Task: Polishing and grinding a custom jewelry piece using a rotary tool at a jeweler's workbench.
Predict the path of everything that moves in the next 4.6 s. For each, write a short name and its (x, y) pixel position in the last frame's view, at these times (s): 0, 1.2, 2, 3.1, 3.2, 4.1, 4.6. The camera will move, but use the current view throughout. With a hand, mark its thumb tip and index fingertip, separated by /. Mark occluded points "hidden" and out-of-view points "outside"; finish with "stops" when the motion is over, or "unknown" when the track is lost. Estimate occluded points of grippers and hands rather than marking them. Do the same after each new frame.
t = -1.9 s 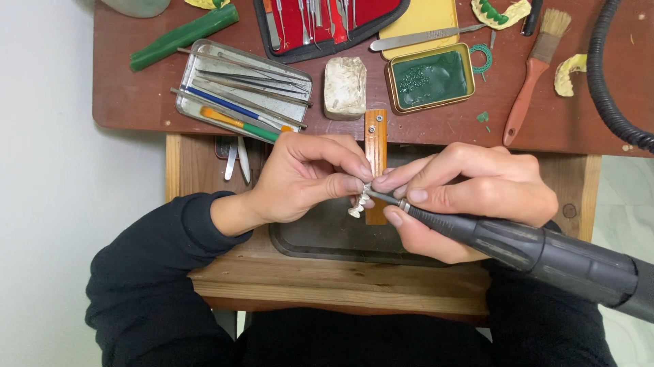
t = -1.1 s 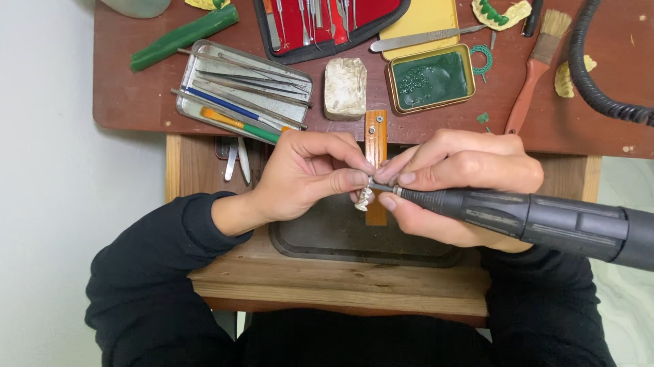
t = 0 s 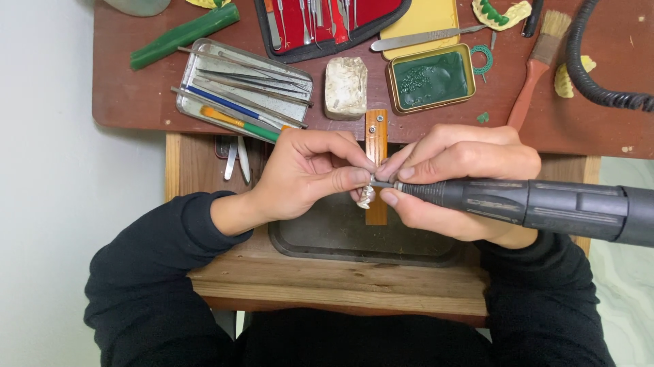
dark gray rotary tool: (531, 204) (543, 176) (537, 186) (543, 200) (541, 200) (535, 217) (552, 198)
right hand: (386, 197)/(418, 186) (403, 194)/(430, 180) (398, 196)/(426, 186) (406, 197)/(434, 189) (404, 196)/(433, 188) (390, 208)/(420, 197) (417, 194)/(447, 181)

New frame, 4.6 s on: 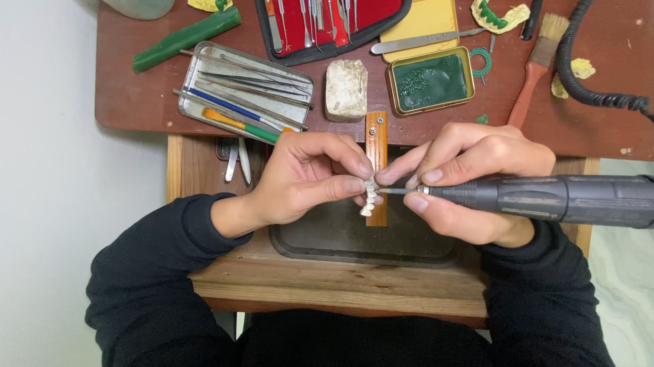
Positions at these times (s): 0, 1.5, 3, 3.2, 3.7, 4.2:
silver dental grill: (370, 198) (375, 170) (373, 187) stops
dark gray rotary tool: (548, 198) (545, 218) (529, 217) (530, 217) (533, 207) (540, 185)
left hand: (357, 190)/(359, 173) (359, 197)/(352, 177) (369, 214)/(364, 191) stops
right hand: (415, 195)/(445, 182) (413, 205)/(442, 186) (395, 209)/(427, 199) (395, 209)/(425, 198) (398, 203)/(430, 195) (415, 203)/(439, 181)

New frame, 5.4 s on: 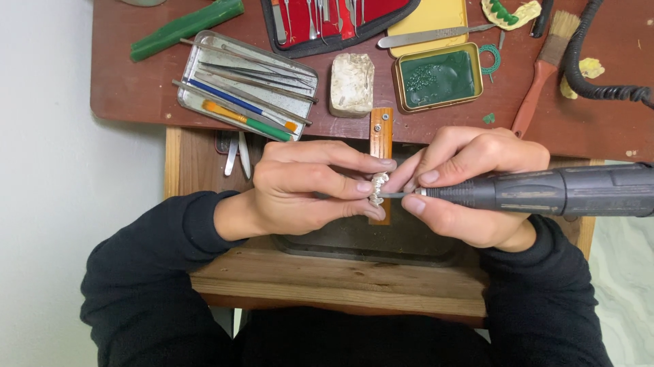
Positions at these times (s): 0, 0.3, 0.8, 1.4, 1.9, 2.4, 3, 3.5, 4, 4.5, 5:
dark gray rotary tool: (548, 192) (548, 192) (550, 193) (554, 182) (549, 185) (546, 185) (549, 175) (541, 178) stops

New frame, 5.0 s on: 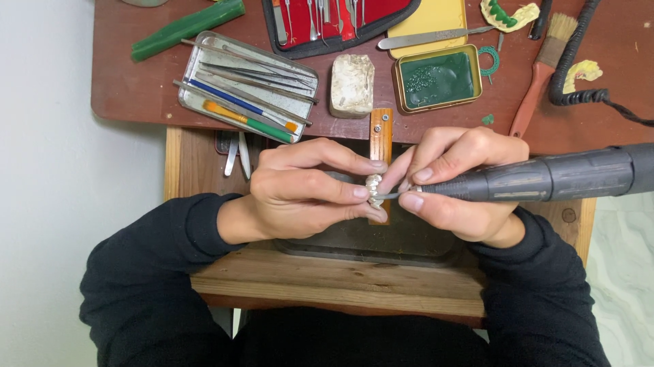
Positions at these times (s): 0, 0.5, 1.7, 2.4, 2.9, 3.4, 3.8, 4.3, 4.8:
dark gray rotary tool: (541, 178) (541, 176) (555, 189) (560, 218) (548, 226) (542, 215) (543, 197) (541, 198) (540, 219)
left hand: (375, 213)/(363, 196) (373, 213)/(363, 198) (374, 224)/(367, 202) (363, 225)/(357, 191) (357, 216)/(349, 194) (362, 213)/(358, 191) stops
right hand: (408, 201)/(434, 181) (409, 201)/(433, 181) (425, 207)/(448, 187) (425, 216)/(455, 197) (410, 218)/(440, 197) (403, 205)/(434, 193) (405, 201)/(433, 185) (402, 202)/(430, 187) (402, 213)/(434, 198)

